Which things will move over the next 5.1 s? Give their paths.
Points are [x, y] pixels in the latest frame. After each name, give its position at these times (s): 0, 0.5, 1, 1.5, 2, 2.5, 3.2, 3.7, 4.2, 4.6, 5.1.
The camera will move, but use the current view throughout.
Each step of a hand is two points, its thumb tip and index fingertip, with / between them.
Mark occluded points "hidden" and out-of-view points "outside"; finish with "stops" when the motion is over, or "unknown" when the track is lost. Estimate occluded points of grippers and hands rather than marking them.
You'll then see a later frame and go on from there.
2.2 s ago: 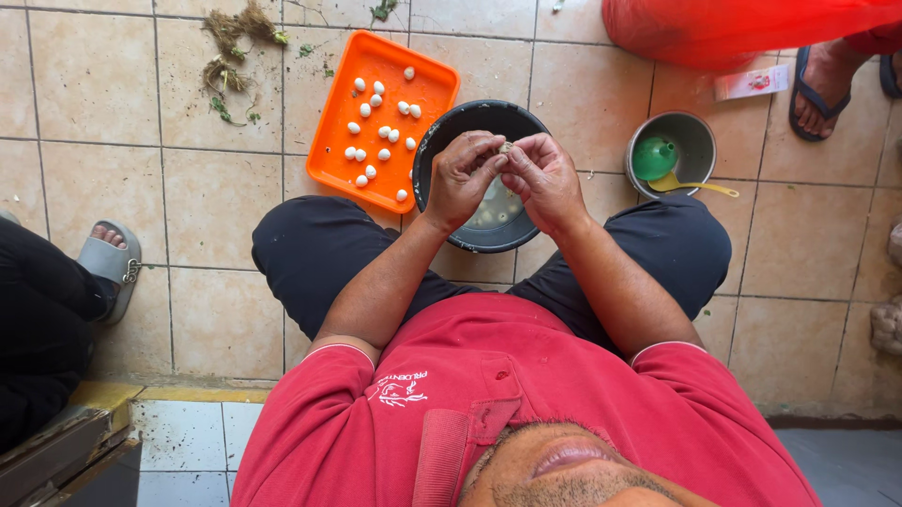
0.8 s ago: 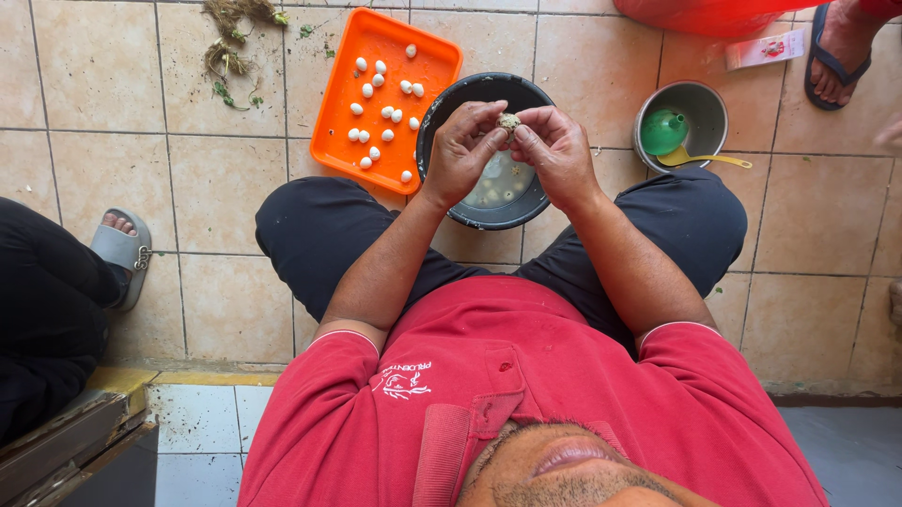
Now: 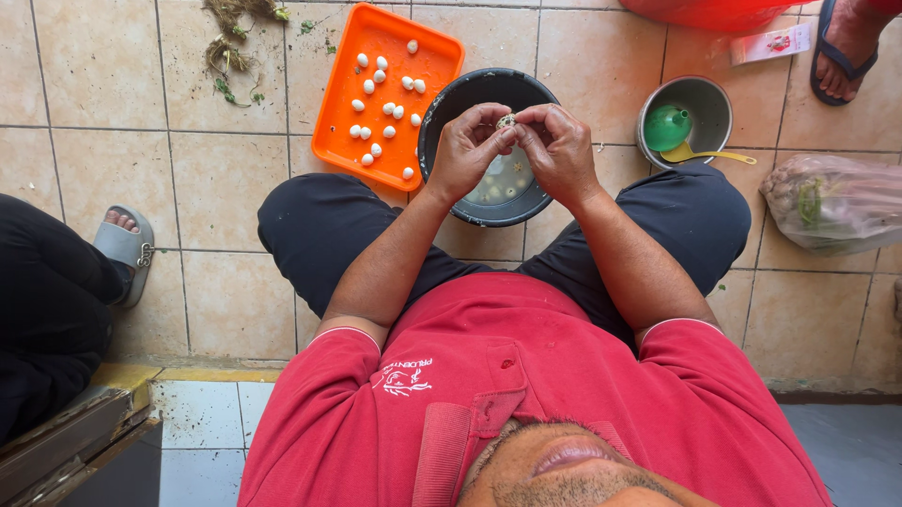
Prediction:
speckled quail egg: [507, 123] [510, 127] [513, 133] [504, 122] [503, 137] [508, 137] [510, 145] [511, 131] [507, 127] [514, 138] [516, 138]
left hand: [512, 134]/[511, 114] [516, 140]/[513, 118] [516, 146]/[517, 124] [498, 128]/[508, 106] [505, 147]/[507, 127] [509, 148]/[511, 128] [511, 153]/[513, 134] [506, 139]/[513, 116] [504, 136]/[513, 115] [516, 151]/[516, 130] [509, 146]/[518, 128]
right hand: [517, 127]/[517, 123] [518, 130]/[520, 120] [524, 133]/[526, 123] [522, 132]/[521, 131] [511, 138]/[511, 127] [517, 137]/[517, 121] [515, 140]/[521, 133] [525, 135]/[530, 126] [532, 126]/[535, 120] [529, 131]/[529, 129] [534, 131]/[534, 128]

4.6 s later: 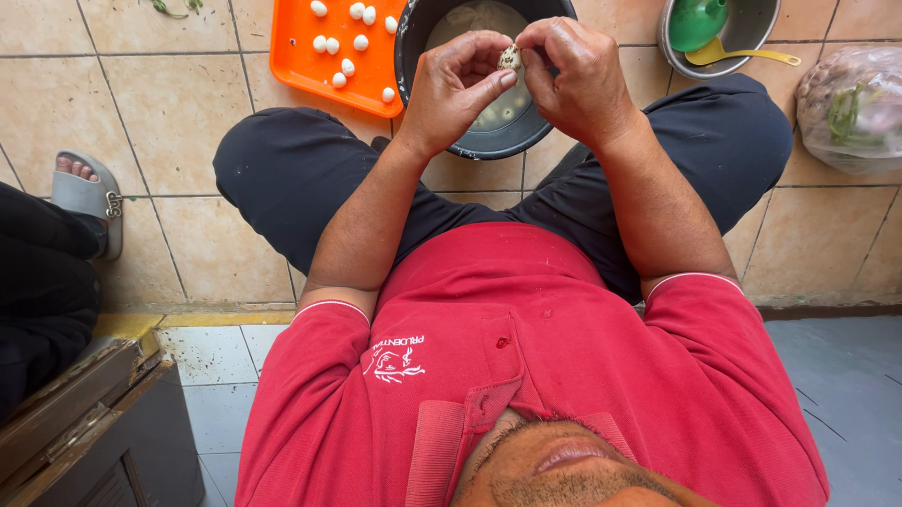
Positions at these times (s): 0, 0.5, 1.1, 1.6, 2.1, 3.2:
speckled quail egg: [509, 59] [512, 60] [508, 41] [494, 31] [514, 48] [511, 39]
left hand: [512, 76]/[511, 48] [503, 71]/[514, 45] [506, 60]/[512, 27] [498, 53]/[495, 20] [515, 57]/[513, 45] [502, 56]/[508, 32]
right hand: [528, 49]/[528, 48] [534, 47]/[534, 45] [521, 38]/[521, 29] [534, 31]/[536, 29] [528, 39]/[527, 35] [524, 36]/[523, 32]

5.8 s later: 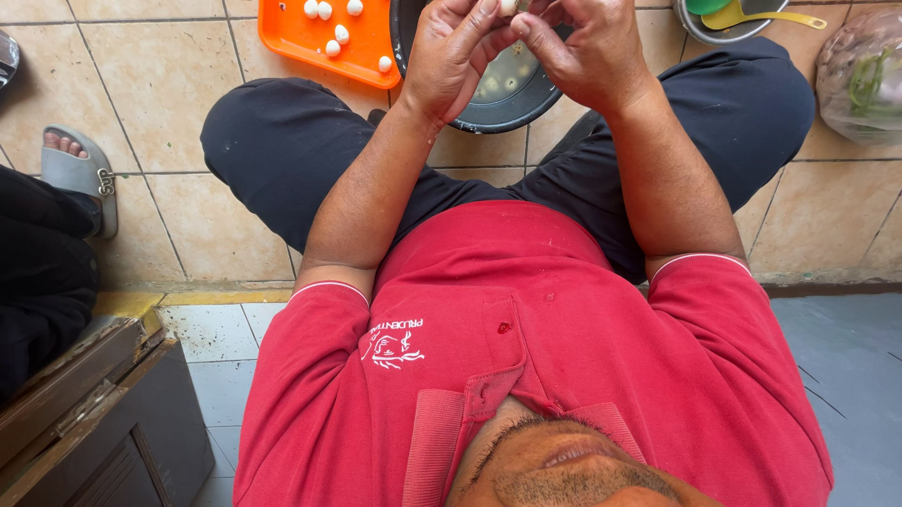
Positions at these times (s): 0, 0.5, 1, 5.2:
left hand: [486, 4]/[506, 1] [495, 8]/outside [510, 23]/[515, 3] outside
right hand: [531, 16]/[531, 13] [535, 0]/[536, 6] outside/[544, 2] outside

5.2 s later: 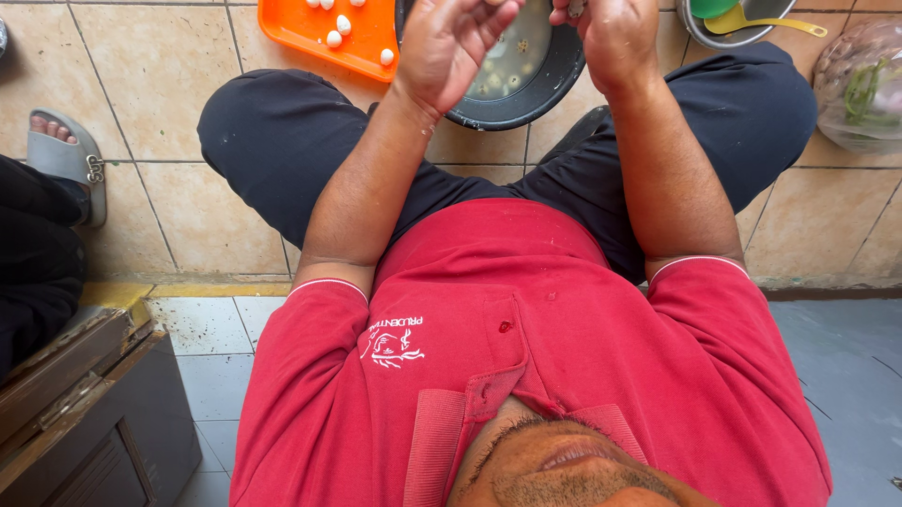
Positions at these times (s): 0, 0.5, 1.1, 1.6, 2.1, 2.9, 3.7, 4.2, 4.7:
right hand: outside [522, 4]/outside [517, 51]/[516, 21] [518, 65]/[515, 50] [440, 96]/[422, 73] [512, 44]/[491, 28] [465, 42]/[460, 33] [497, 40]/[493, 25] outside

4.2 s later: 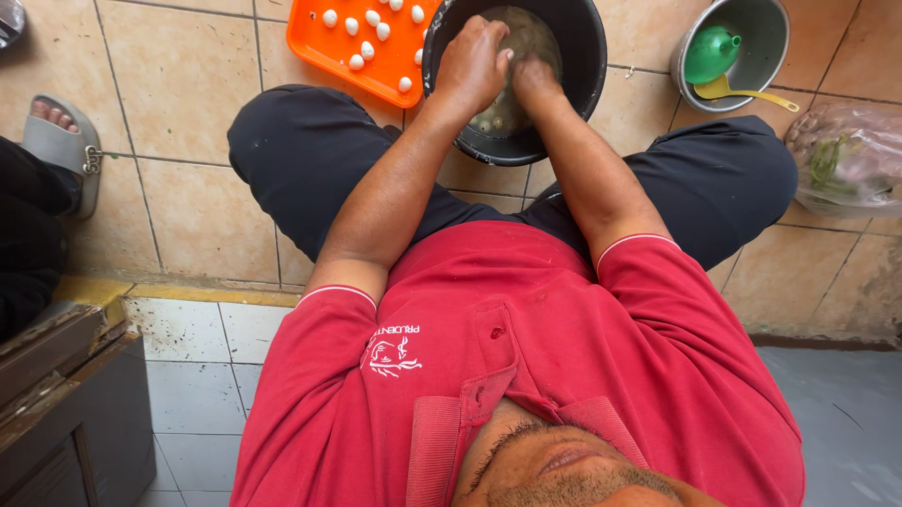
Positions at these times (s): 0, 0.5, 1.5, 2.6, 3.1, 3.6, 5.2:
speckled quail egg: hidden [556, 28] [547, 34] [548, 31] [542, 38] stops
left hand: [509, 55]/[503, 36] [533, 48]/[542, 20] [540, 55]/[544, 24] [539, 57]/[540, 23] [543, 57]/[541, 32] stops
right hand: [511, 81]/[508, 67] [559, 34]/[560, 19] [546, 42]/[556, 18] [572, 26]/[564, 25] [562, 37]/[562, 31] [559, 43]/[564, 35] [570, 55]/[566, 45]

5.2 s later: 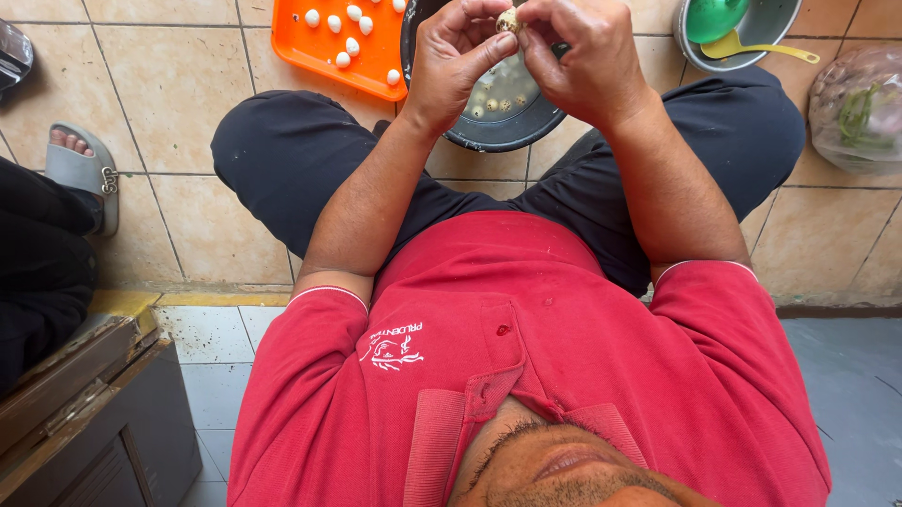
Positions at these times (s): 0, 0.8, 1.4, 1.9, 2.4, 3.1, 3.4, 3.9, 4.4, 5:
speckled quail egg: [509, 20] [503, 18] [518, 38] [521, 34] [510, 18] [522, 25] [522, 23] [502, 15] [517, 23] [515, 26]
left hand: [509, 38]/[509, 10] [489, 23]/[510, 5] [503, 35]/[511, 25] [500, 32]/[520, 18] [487, 20]/[503, 6] [519, 46]/[517, 28] [518, 39]/[515, 11] [484, 23]/[496, 6] [508, 35]/[513, 13] [504, 28]/[518, 4]

